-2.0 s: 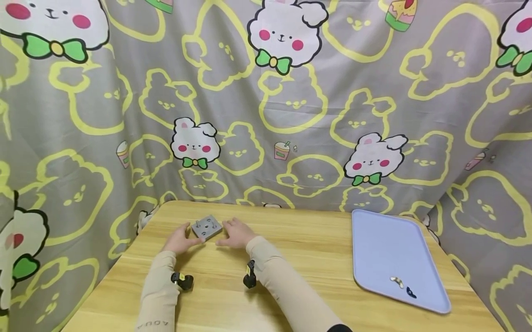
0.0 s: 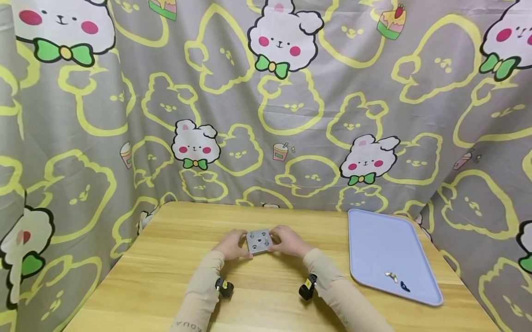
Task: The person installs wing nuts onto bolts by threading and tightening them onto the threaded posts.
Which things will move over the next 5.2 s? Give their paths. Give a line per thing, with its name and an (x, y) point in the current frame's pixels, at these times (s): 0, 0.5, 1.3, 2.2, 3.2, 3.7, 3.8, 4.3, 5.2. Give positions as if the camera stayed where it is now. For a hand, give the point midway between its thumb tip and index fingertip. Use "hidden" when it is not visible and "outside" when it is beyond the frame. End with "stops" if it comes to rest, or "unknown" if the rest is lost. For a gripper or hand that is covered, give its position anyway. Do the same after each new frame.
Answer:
gray square plate with threaded posts: (259, 242) (280, 250) (299, 259) (299, 259) (299, 258) (300, 258) (300, 259) hidden hidden
shiny brass wing nut: (391, 276) (391, 276) (391, 276) (391, 276) (391, 276) (391, 274) (391, 274) (390, 274) (391, 263)
left hand: (250, 247) (270, 253) (289, 261) stops
right hand: (268, 244) (290, 251) (309, 260) (348, 245) (402, 275) (399, 279) (397, 278) (395, 280) (394, 270)

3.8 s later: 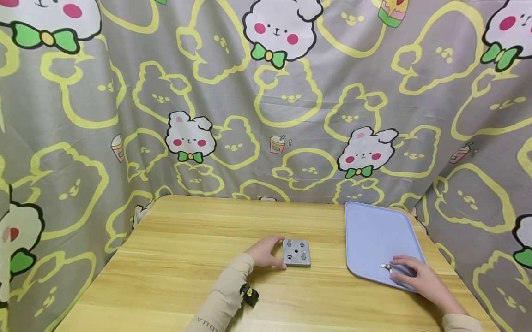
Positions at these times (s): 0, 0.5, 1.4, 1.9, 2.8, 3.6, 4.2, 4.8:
shiny brass wing nut: (387, 267) (386, 267) (387, 257) (376, 245) (321, 229) (304, 238) (303, 240) (300, 233)
right hand: (393, 271) (391, 272) (390, 263) (378, 249) (321, 232) (307, 243) (304, 244) (304, 236)

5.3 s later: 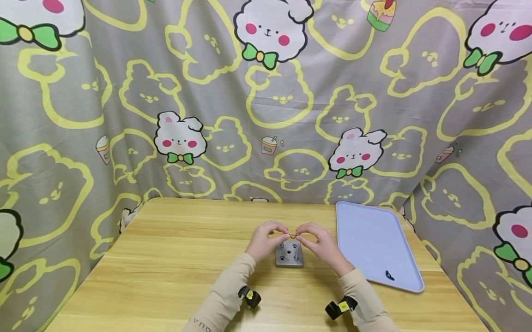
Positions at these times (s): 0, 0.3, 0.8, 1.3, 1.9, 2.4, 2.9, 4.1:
shiny brass wing nut: (293, 236) (293, 236) (301, 234) (300, 246) (298, 249) stops
left hand: (290, 237) (290, 237) (283, 231) (280, 248) (282, 253) stops
right hand: (296, 238) (298, 237) (305, 236) (304, 247) (302, 251) stops

